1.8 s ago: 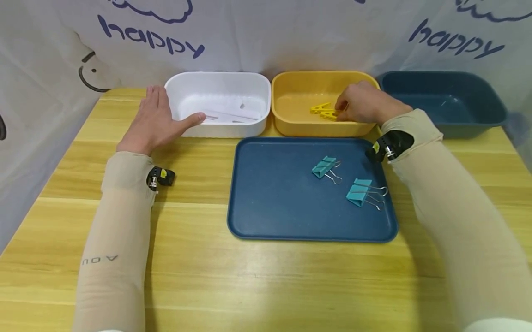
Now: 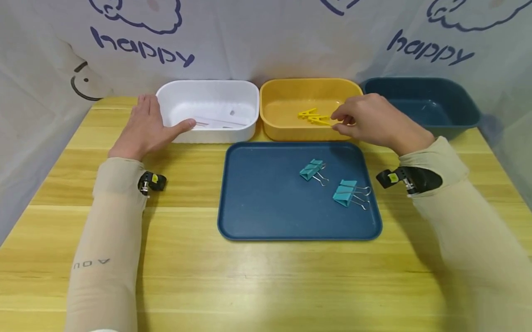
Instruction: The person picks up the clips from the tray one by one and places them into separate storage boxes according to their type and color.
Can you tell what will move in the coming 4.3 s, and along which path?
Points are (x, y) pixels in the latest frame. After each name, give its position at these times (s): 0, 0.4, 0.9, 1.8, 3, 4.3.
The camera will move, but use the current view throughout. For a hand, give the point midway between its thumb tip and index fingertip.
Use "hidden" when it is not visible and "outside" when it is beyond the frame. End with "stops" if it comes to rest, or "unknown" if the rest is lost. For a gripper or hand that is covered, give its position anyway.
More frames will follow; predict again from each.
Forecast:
right hand: (328, 128) (325, 134) (318, 143) (305, 160) (308, 169) (307, 172)

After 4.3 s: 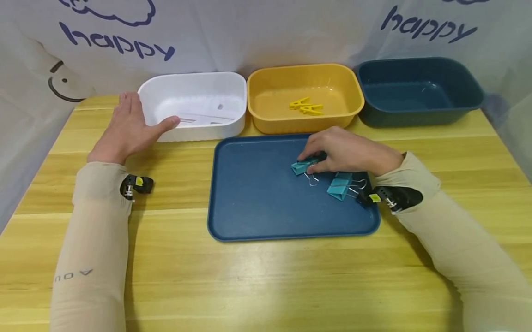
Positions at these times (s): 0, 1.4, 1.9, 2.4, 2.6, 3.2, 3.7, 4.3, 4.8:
small teal binder clip: (304, 167) (306, 166) (308, 161) (313, 150) (317, 145) (331, 126) (339, 115) (349, 103) (361, 94)
right hand: (299, 167) (303, 165) (305, 160) (311, 151) (315, 146) (327, 129) (337, 119) (347, 106) (357, 98)

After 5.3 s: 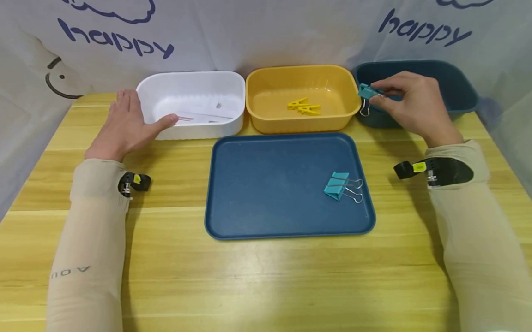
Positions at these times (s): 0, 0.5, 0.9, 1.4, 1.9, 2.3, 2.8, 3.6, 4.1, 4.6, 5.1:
small teal binder clip: (368, 92) (375, 92) (381, 89) (387, 89) (381, 94) (375, 99) (374, 104) (374, 107) stops
right hand: (365, 96) (373, 95) (379, 93) (385, 93) (379, 98) (376, 101) (376, 106) (375, 109) (382, 107) (385, 101) (387, 98)

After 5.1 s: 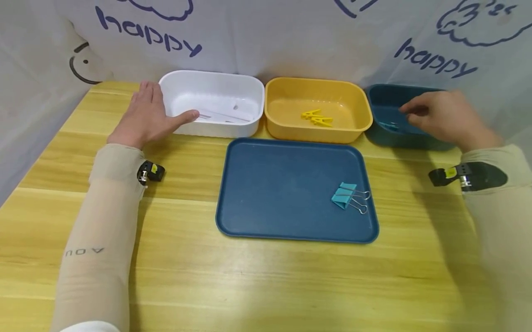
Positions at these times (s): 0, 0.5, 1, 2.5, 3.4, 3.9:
right hand: (397, 117) (388, 124) (373, 137) (350, 165) (345, 183) (342, 191)

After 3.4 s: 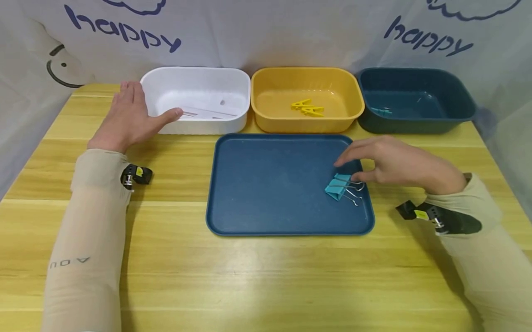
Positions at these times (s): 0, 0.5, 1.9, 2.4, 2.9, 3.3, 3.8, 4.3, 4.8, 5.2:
large teal binder clip: (338, 186) (337, 189) (335, 189) (336, 188) (339, 183) (345, 171) (357, 152) (373, 128) (385, 108) (400, 98)
right hand: (338, 175) (335, 184) (327, 191) (328, 189) (331, 183) (338, 174) (350, 155) (366, 133) (379, 114) (393, 103)

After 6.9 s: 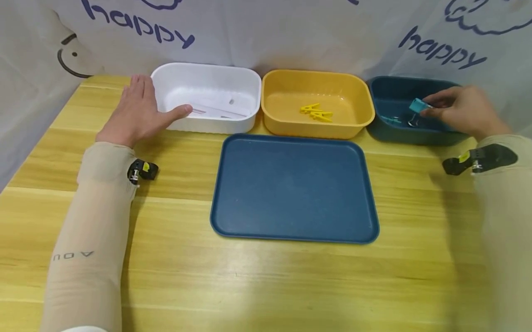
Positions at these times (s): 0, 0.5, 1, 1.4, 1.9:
large teal binder clip: (420, 107) (414, 115) (411, 119) stops

